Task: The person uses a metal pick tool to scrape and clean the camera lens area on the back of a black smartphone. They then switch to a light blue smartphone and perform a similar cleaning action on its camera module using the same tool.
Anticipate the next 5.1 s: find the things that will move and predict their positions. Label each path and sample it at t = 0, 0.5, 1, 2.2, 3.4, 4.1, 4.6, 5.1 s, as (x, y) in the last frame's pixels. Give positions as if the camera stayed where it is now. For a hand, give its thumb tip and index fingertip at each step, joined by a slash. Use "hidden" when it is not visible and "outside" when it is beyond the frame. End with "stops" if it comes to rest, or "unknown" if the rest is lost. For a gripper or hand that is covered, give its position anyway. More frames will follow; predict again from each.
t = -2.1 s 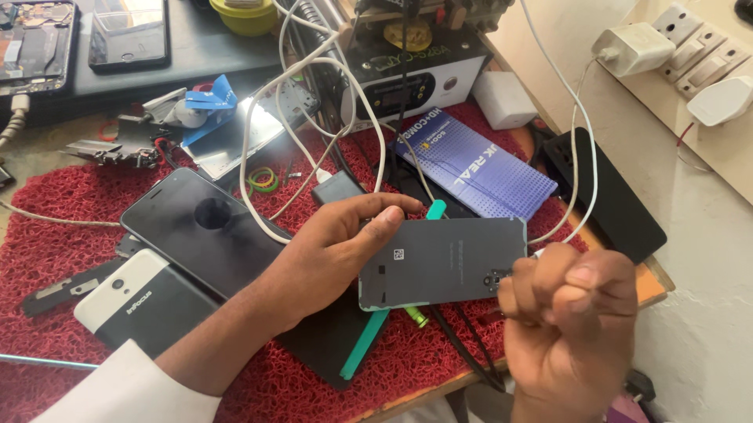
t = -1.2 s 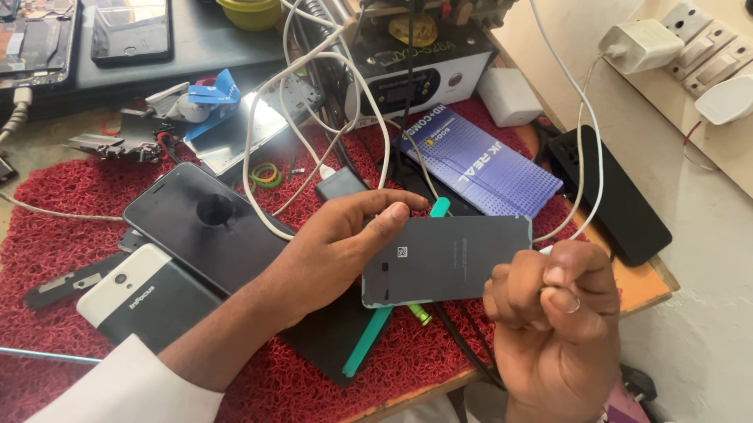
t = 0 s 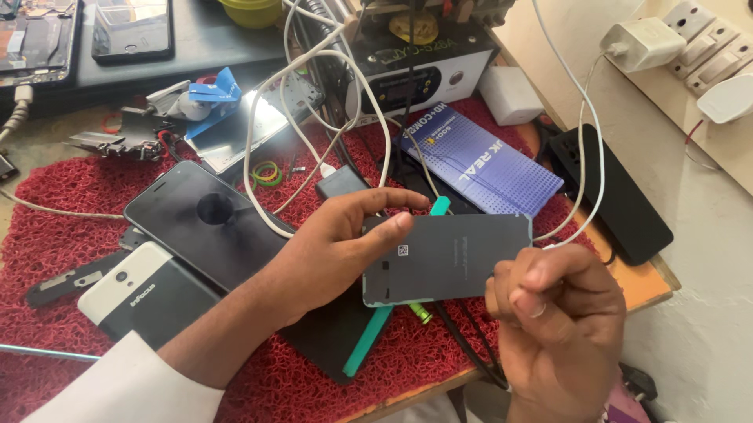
phone back cover, light blue outside and dark gray inside: (446, 258) (459, 197) (465, 193) (392, 327) (393, 283) (369, 283) stops
metal tweezers: hidden (575, 290) (559, 271) (532, 319) (490, 290) (463, 288) (458, 287) (455, 286)
left hand: (409, 218)/(427, 211) (386, 187)/(409, 165) (385, 189)/(411, 163) (414, 289)/(448, 266) (400, 235)/(411, 229) (402, 241)/(404, 244) (396, 229)/(420, 183) (400, 235)/(425, 201)
right hand: (532, 302)/(537, 288) (601, 282)/(575, 272) (541, 270)/(537, 259) (488, 286)/(514, 251) (477, 280)/(492, 249) (449, 282)/(459, 267) stops

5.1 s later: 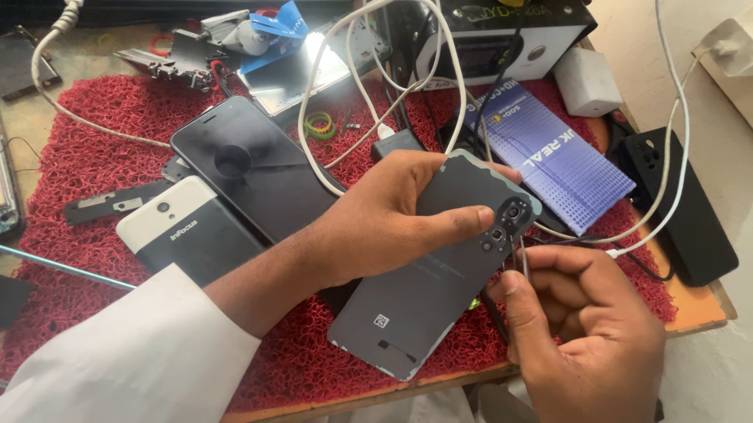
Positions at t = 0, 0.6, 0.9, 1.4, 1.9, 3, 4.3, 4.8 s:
phone back cover, light blue outside and dark gray inside: (435, 266) (439, 274) (437, 277) (438, 277) (439, 271) (436, 270) (444, 266) (462, 238)
metal tweezers: (520, 282) (520, 281) (518, 280) (519, 278) (528, 277) (545, 268) (518, 281) (533, 277)
left hand: (490, 220)/(513, 187) (489, 231)/(484, 233) (487, 235)/(479, 237) (486, 236)/(481, 238) (491, 226)/(515, 193) (489, 225)/(515, 182) (478, 158)/(491, 218) (491, 223)/(496, 195)
right hand: (515, 280)/(524, 257) (511, 274)/(521, 262) (508, 273)/(520, 262) (507, 271)/(528, 258) (516, 279)/(534, 253) (545, 262)/(543, 246) (502, 266)/(510, 202) (506, 265)/(533, 204)

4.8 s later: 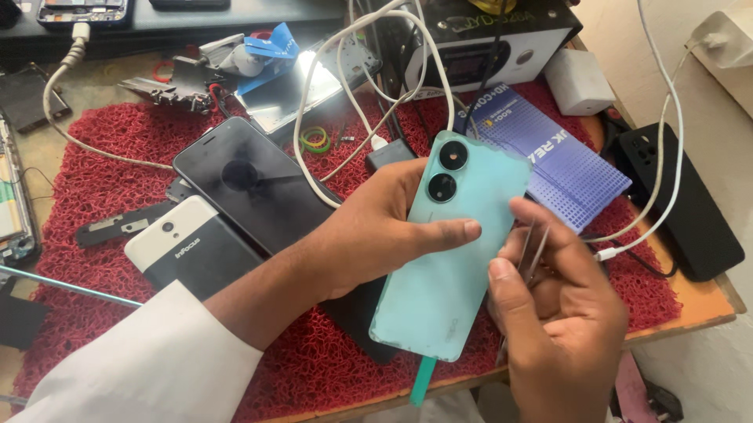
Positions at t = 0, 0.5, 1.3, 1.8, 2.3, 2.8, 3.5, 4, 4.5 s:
phone back cover, light blue outside and dark gray inside: (451, 247) (451, 267) (476, 285) (421, 263) (430, 256) (426, 256) (427, 262) (492, 280) (498, 303)
metal tweezers: (522, 282) (546, 289) (592, 290) (502, 273) (530, 266) (513, 261) (515, 276) hidden hidden
left hand: (476, 230)/(483, 203) (483, 242)/(492, 182) (515, 256)/(485, 175) (471, 198)/(491, 207) (476, 179)/(530, 168) (475, 180)/(526, 173) (490, 197)/(527, 181) (509, 372)/(575, 273) (514, 388)/(588, 321)
right hand: (495, 271)/(519, 210) (527, 271)/(556, 208) (568, 262)/(564, 220) (511, 275)/(506, 211) (519, 269)/(525, 225) (511, 266)/(508, 225) (504, 269)/(504, 243) (562, 269)/(541, 253) (584, 271)/(559, 252)

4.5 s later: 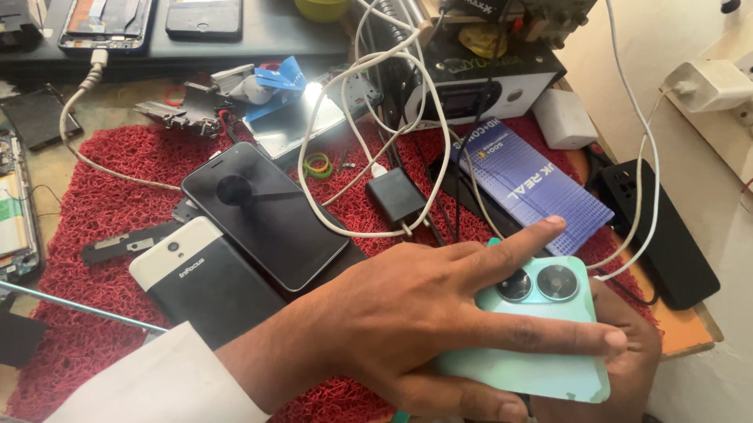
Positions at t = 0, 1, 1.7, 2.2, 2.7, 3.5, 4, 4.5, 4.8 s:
phone back cover, light blue outside and dark gray inside: (488, 329) (486, 318) (464, 291) (433, 274) (432, 276) (428, 272) (427, 275) stops
metal tweezers: hidden hidden hidden (563, 315) (538, 309) (527, 301) (526, 297) (511, 285) (512, 287)
left hand: (504, 412)/(571, 348) (498, 402)/(553, 334) (496, 360)/(550, 313) (477, 334)/(524, 291) (480, 312)/(507, 292) (481, 327)/(498, 289) (477, 333)/(518, 229) (475, 327)/(520, 183) (466, 330)/(514, 178)
right hand: (571, 297)/(547, 278) (555, 297)/(534, 279) (520, 319)/(521, 281) (556, 311)/(565, 278) (536, 314)/(538, 292) (523, 304)/(532, 279) (519, 299)/(529, 276) (511, 295)/(520, 270) (508, 296)/(514, 266)

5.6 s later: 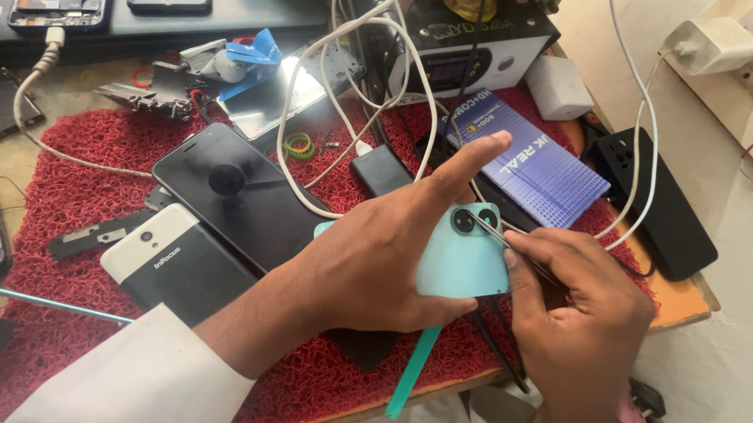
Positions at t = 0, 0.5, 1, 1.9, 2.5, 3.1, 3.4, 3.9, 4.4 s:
phone back cover, light blue outside and dark gray inside: (414, 255) (414, 252) (412, 249) (403, 249) (403, 253) (381, 225) (354, 167) (178, 150) (183, 149)
metal tweezers: (518, 249) (517, 247) (516, 246) (563, 244) (549, 269) (437, 374) (463, 360) (444, 359) (452, 334)
left hand: (463, 308)/(492, 128) (472, 308)/(484, 115) (466, 304)/(473, 114) (450, 299)/(470, 139) (459, 305)/(448, 112) (443, 282)/(424, 99) (415, 192)/(366, 37) (200, 91)/(193, 34) (202, 81)/(203, 63)
right hand: (513, 252)/(517, 229) (512, 249)/(519, 225) (510, 246)/(516, 226) (565, 258)/(575, 241) (470, 321)/(469, 304) (434, 374)/(426, 357) (460, 353)/(456, 338) (443, 346)/(444, 326) (451, 330)/(446, 312)

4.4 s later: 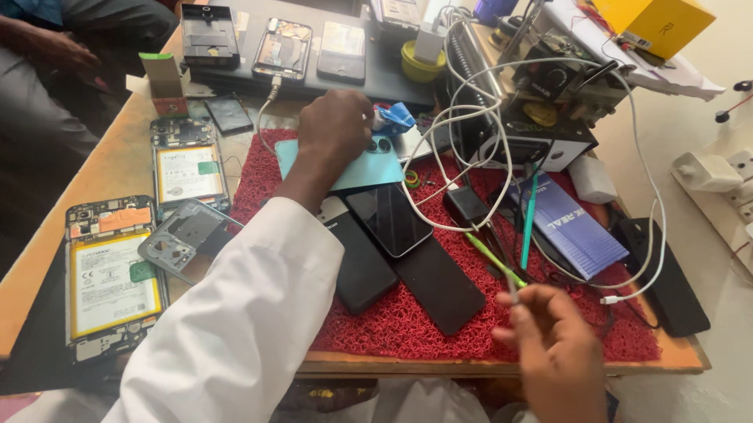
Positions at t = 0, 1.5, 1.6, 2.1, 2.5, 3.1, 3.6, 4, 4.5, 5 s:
phone back cover, light blue outside and dark gray inside: (339, 162) hidden (354, 145) (246, 196) outside outside (364, 338) (404, 328) outside outside
metal tweezers: (518, 308) (501, 299) (497, 293) (429, 287) (423, 291) (365, 280) (448, 254) (503, 273) (521, 308) (518, 309)
blue screen wipe packet: (394, 118) hidden (422, 57) (348, 157) outside (39, 236) (413, 303) (451, 361) outside outside
right hand: (518, 304)/(514, 294) (502, 299)/(501, 292) (494, 294)/(492, 285) (429, 278)/(427, 270) (425, 267)/(424, 261) (367, 280)/(367, 273) (446, 214)/(440, 211) (499, 273)/(496, 265) (521, 305)/(517, 301) (513, 313)/(511, 305)

